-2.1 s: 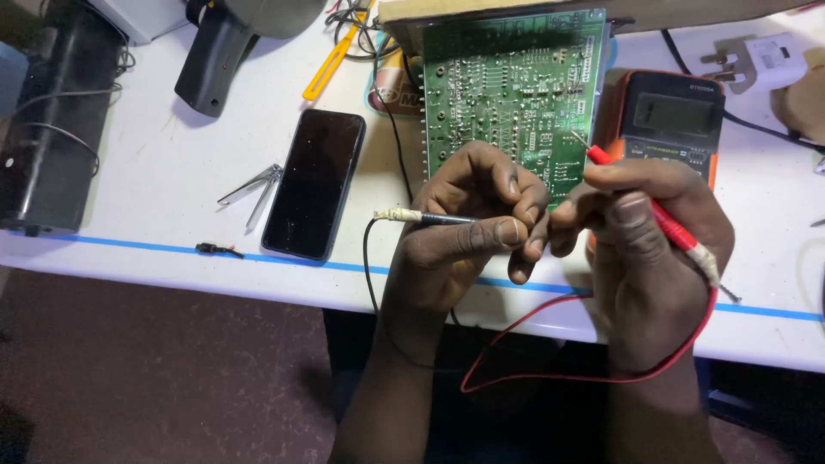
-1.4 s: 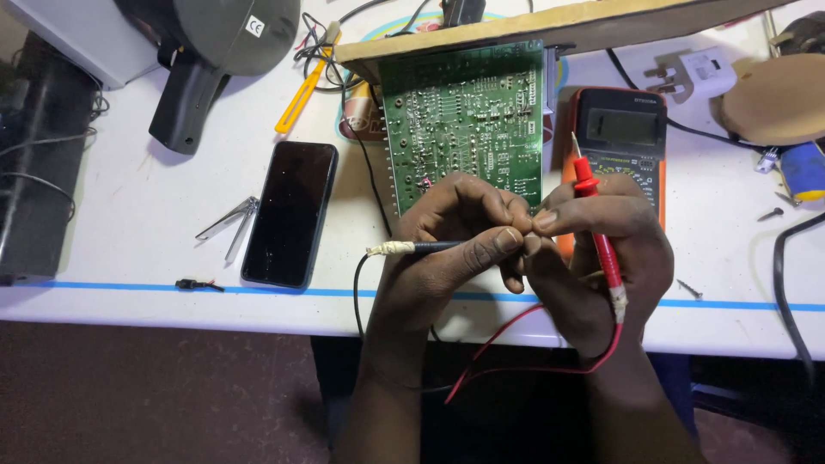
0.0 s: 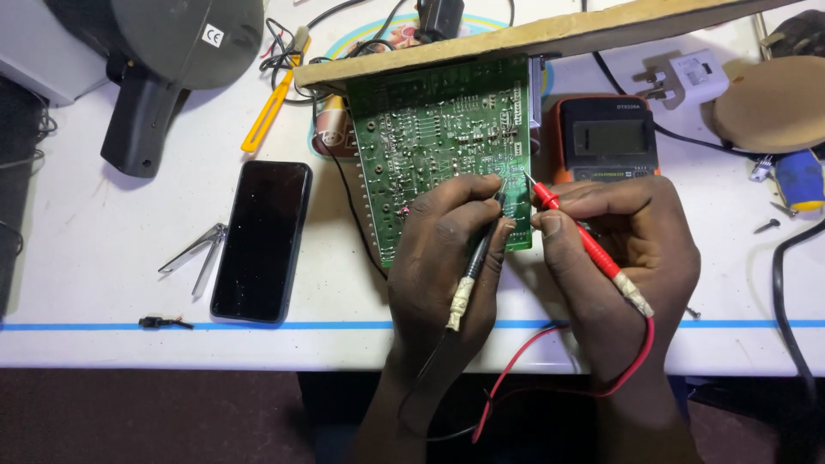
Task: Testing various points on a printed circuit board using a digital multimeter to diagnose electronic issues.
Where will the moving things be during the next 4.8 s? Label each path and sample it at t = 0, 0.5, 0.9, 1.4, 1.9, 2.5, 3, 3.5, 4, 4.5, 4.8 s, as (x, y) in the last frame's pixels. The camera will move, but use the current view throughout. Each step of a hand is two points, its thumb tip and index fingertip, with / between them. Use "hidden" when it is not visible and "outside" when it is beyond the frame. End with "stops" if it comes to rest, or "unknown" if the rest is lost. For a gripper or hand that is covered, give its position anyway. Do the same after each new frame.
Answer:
red multimeter probe: (589, 245) (582, 248) (577, 248) (595, 260) (589, 255) (595, 251) (601, 250) (568, 255) (553, 253) (551, 239) (534, 247)
black multimeter probe: (474, 264) (483, 255) (487, 255) (486, 263) (478, 269) (478, 271) (470, 273) (444, 286) (450, 270) (438, 280) (401, 265)
left hand: (504, 226)/(498, 209) (509, 211)/(513, 188) (509, 218)/(513, 196) (510, 220)/(518, 211) (509, 222)/(513, 214) (508, 225)/(516, 217) (499, 226)/(506, 218) (470, 227)/(472, 222) (476, 223)/(477, 220) (468, 226)/(464, 227) (430, 214)/(422, 215)
right hand: (551, 213)/(573, 213) (545, 213)/(566, 212) (540, 216)/(560, 219) (560, 228)/(578, 229) (552, 218)/(569, 219) (557, 210)/(572, 217) (559, 207)/(579, 205) (528, 226)/(543, 222) (514, 228)/(527, 222) (523, 226)/(532, 206) (504, 234)/(500, 219)

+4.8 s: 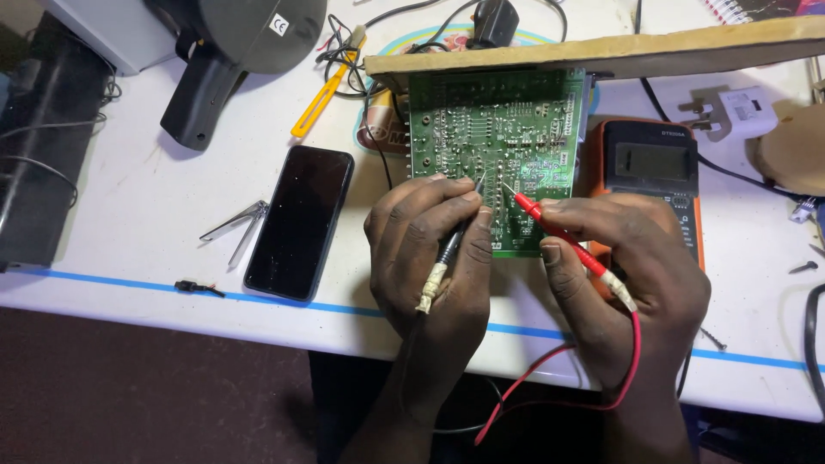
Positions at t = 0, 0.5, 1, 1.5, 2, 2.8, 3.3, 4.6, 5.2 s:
red multimeter probe: (577, 249) (576, 241) (568, 230) (601, 210) (570, 230) (572, 232) (573, 234) (562, 228) (600, 229)
right hand: (549, 234)/(547, 219) (550, 230)/(543, 208) (553, 236)/(546, 200) (597, 224)/(585, 200) (551, 230)/(541, 198) (552, 236)/(541, 200) (554, 231)/(553, 211) (547, 237)/(537, 206) (587, 219)/(576, 195)

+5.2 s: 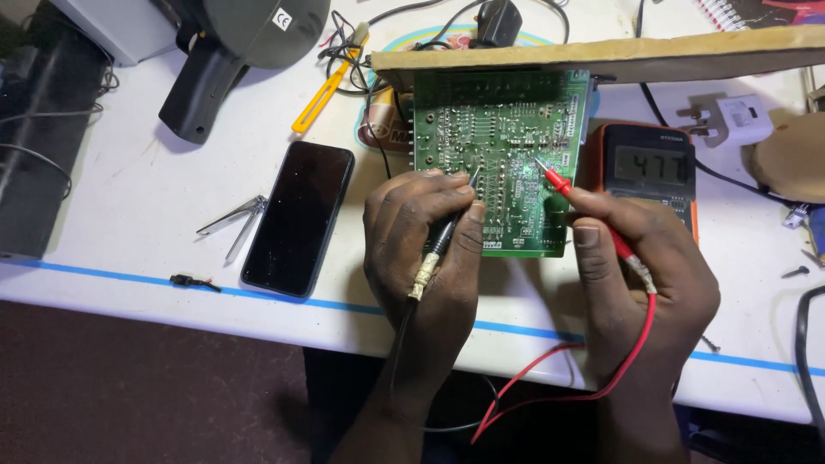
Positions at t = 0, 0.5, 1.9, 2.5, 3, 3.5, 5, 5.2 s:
red multimeter probe: (602, 228) (599, 234) (576, 233) (577, 234) (576, 236) (570, 237) (548, 252) (556, 263)
left hand: (475, 203)/(472, 199) (473, 203)/(475, 202) (494, 201)/(490, 198) stops
right hand: (589, 218)/(579, 194) (577, 224)/(570, 200) (552, 228)/(548, 196) (555, 231)/(548, 202) (556, 230)/(545, 207) (549, 236)/(542, 207) (538, 235)/(528, 220) (548, 244)/(534, 230)

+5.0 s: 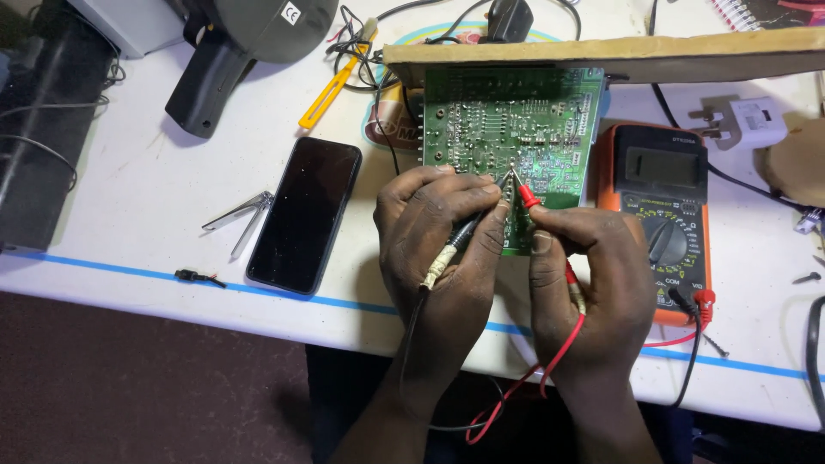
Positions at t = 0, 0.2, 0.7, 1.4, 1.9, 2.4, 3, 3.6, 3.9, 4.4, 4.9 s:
red multimeter probe: (557, 251) (565, 263) (589, 268) (584, 255) (588, 256) (586, 253) (592, 248) (583, 247) (585, 247) (590, 250) (590, 252)
left hand: (501, 200)/(496, 200) (501, 197)/(496, 197) (495, 209)/(493, 205) (490, 212)/(487, 209) (495, 207)/(493, 208) (499, 211)/(498, 217) (498, 214)/(497, 219) (495, 215)/(495, 224) (498, 216)/(497, 222) (494, 212)/(491, 209) (499, 209)/(498, 215)
right hand: (547, 234)/(537, 218) (557, 243)/(543, 228) (562, 241)/(553, 229) (558, 232)/(558, 223) (564, 234)/(563, 226) (557, 235)/(559, 221) (573, 228)/(557, 215) (556, 228)/(553, 214) (562, 228)/(554, 216) (570, 230)/(564, 220) (569, 233)/(562, 224)

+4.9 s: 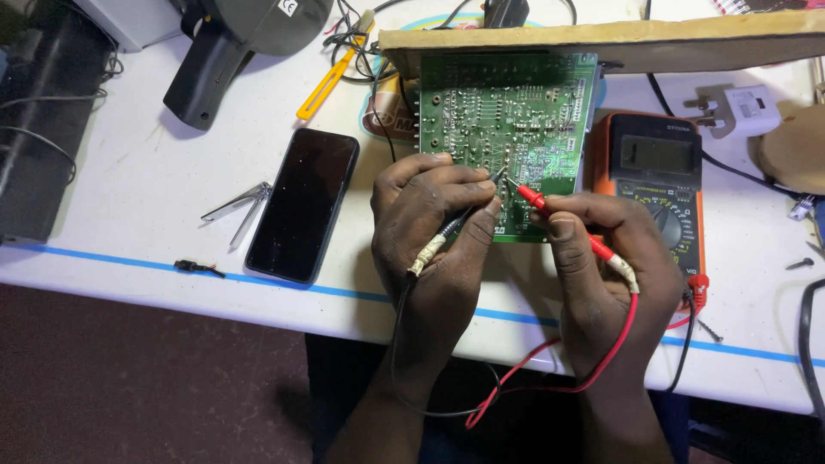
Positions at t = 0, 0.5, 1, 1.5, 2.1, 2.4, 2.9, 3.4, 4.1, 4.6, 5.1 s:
red multimeter probe: (584, 236) (599, 231) (590, 237) (585, 238) (580, 241) (580, 240) (584, 237) (588, 243) (619, 241) (628, 246) (595, 246)
black multimeter probe: (450, 227) (450, 228) (448, 227) (447, 226) (446, 227) (447, 227) (448, 228) (447, 226) (440, 238) (415, 236) (420, 266)
left hand: (494, 194)/(493, 199) (493, 195)/(492, 200) (494, 196)/(489, 201) (492, 194)/(491, 198) (492, 195)/(491, 200) (492, 196)/(491, 201) (492, 198)/(491, 201) (488, 194)/(487, 199) (483, 215)/(481, 210) (460, 219)/(462, 202) (469, 257)/(472, 246)
right hand: (563, 217)/(556, 209) (583, 207)/(570, 204) (573, 214)/(561, 211) (565, 214)/(555, 211) (561, 217)/(551, 213) (558, 216)/(549, 212) (557, 216)/(546, 209) (570, 215)/(554, 219) (601, 224)/(589, 198) (599, 231)/(604, 215) (559, 236)/(569, 219)

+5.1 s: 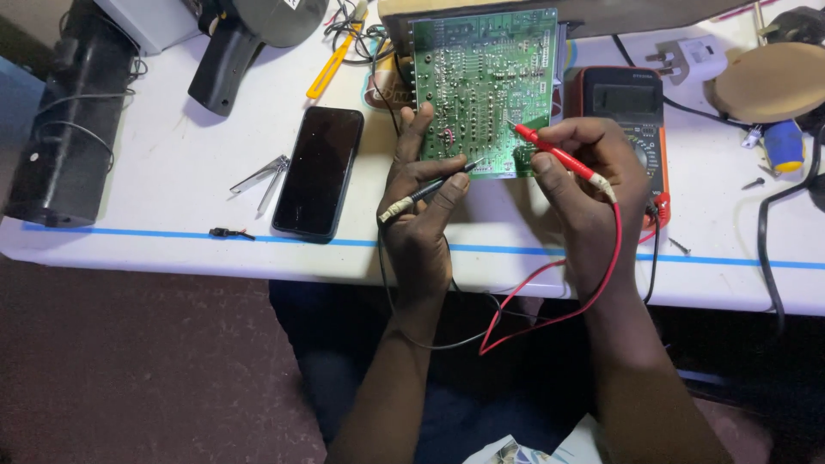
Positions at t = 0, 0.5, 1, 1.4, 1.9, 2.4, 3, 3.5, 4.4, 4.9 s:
red multimeter probe: (566, 159) (561, 174) (563, 170) (560, 168) (567, 170) (561, 177) (555, 177) (561, 171) (546, 175) (551, 174)
black multimeter probe: (425, 191) (419, 191) (419, 185) (419, 183) (420, 180) (429, 178) (429, 181) (428, 179) (419, 177) (414, 178)
left hand: (465, 179)/(466, 169) (451, 174)/(453, 161) (453, 170)/(458, 155) (454, 169)/(457, 153) (455, 165)/(458, 152) (460, 164)/(463, 147) (464, 165)/(464, 147) (463, 166)/(463, 150) (451, 162)/(456, 152) (445, 162)/(448, 152)
right hand: (537, 153)/(544, 140) (536, 165)/(545, 163) (539, 158)/(554, 158) (532, 154)/(545, 154) (543, 163)/(557, 160) (535, 167)/(544, 169) (527, 170)/(536, 166) (535, 166)/(551, 159) (520, 170)/(530, 165) (525, 170)/(535, 166)

